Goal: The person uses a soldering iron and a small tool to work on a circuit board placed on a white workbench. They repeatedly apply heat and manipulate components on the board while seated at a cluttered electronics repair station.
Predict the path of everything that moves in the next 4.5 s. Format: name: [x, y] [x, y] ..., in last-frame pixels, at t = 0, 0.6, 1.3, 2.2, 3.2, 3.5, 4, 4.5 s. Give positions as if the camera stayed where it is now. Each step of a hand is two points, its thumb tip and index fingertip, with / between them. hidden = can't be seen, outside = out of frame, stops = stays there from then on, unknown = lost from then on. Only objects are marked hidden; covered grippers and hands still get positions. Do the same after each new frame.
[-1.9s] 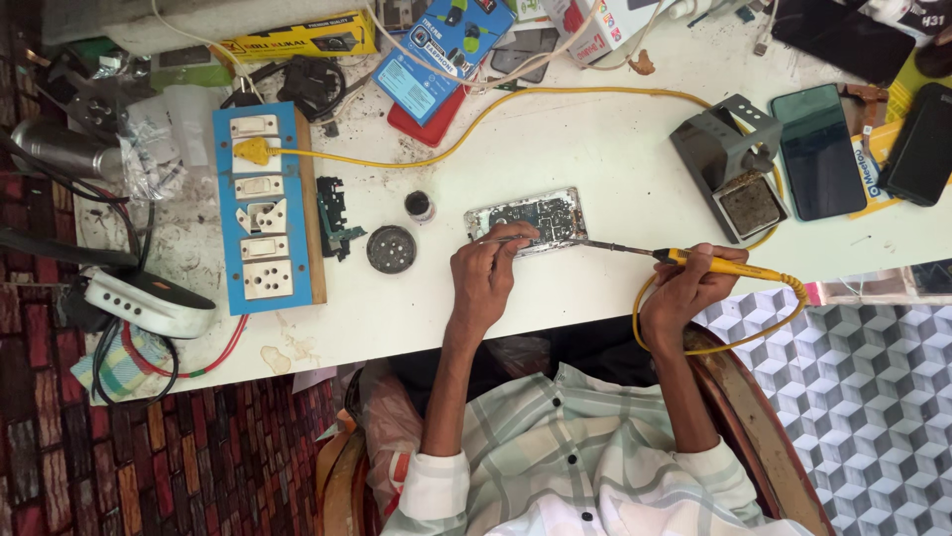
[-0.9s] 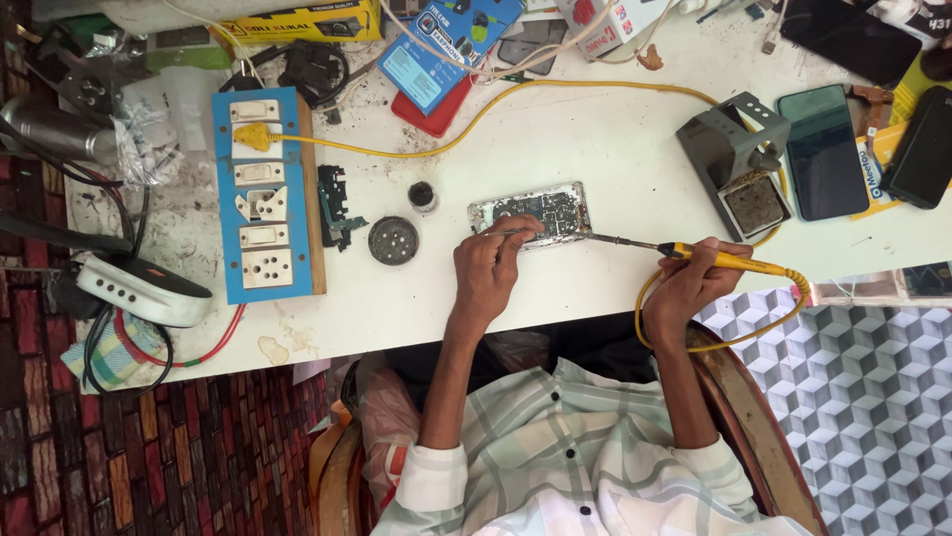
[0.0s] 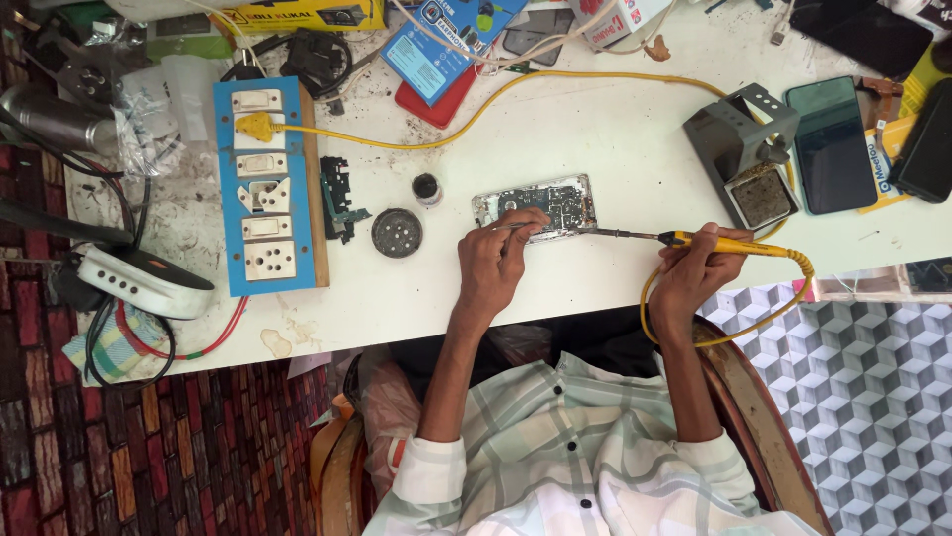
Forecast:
left hand: [529, 223]/[538, 225] [532, 225]/[541, 223] [530, 225]/[540, 227] [523, 220]/[524, 237] [527, 225]/[531, 238] [527, 226]/[526, 246] stops

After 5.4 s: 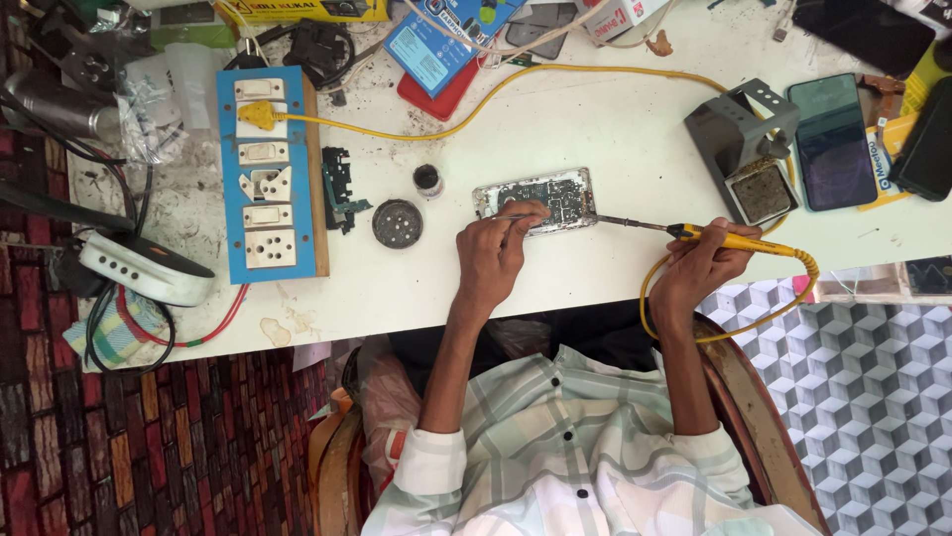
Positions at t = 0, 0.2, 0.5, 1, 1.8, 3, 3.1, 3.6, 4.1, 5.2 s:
left hand: [528, 216]/[525, 239] [529, 214]/[526, 234] [529, 217]/[524, 236] [522, 209]/[530, 219] [520, 208]/[530, 211] [523, 213]/[529, 225] [525, 213]/[531, 225] [525, 214]/[527, 232] [523, 215]/[532, 225] [524, 214]/[538, 220]
right hand: [723, 219]/[718, 226] [721, 219]/[717, 225] [724, 222]/[721, 226] [721, 220]/[718, 226] [730, 215]/[714, 228] [703, 208]/[697, 221] [702, 207]/[698, 219] [705, 208]/[697, 220] [700, 208]/[693, 220] [703, 210]/[699, 225]

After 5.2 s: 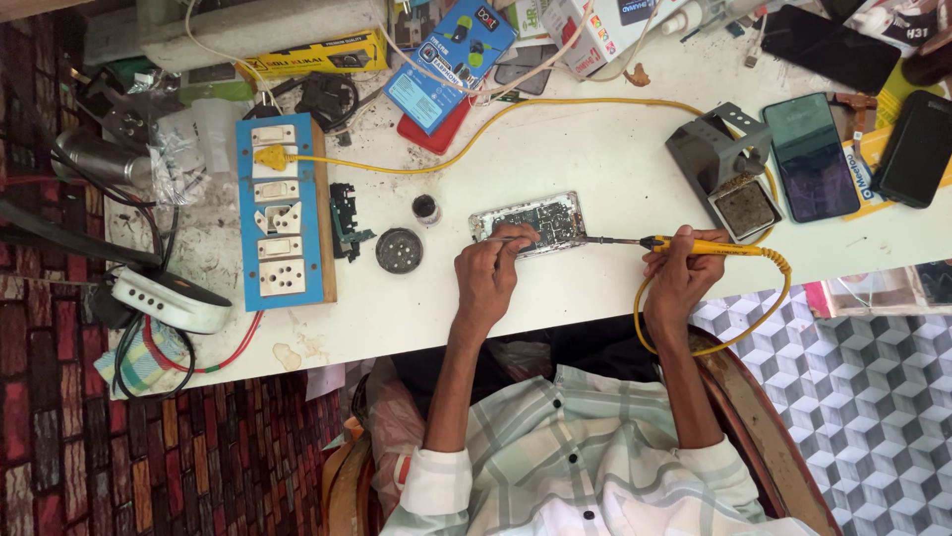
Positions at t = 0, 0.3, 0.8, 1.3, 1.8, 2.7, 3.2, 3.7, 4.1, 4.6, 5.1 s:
left hand: [517, 237]/[531, 242] [519, 235]/[528, 247] [518, 237]/[531, 242] [519, 237]/[527, 247] [517, 237]/[529, 244] [519, 237]/[526, 251] [517, 240]/[518, 256] [517, 236]/[520, 251] [513, 234]/[524, 237] stops
right hand: [687, 227]/[685, 241] [688, 227]/[686, 241] [687, 226]/[684, 238] [687, 225]/[684, 238] [693, 227]/[690, 242] [688, 225]/[682, 238] [694, 227]/[691, 241] [711, 228]/[700, 238] [716, 236]/[700, 239] [711, 225]/[701, 240] [709, 230]/[702, 241]

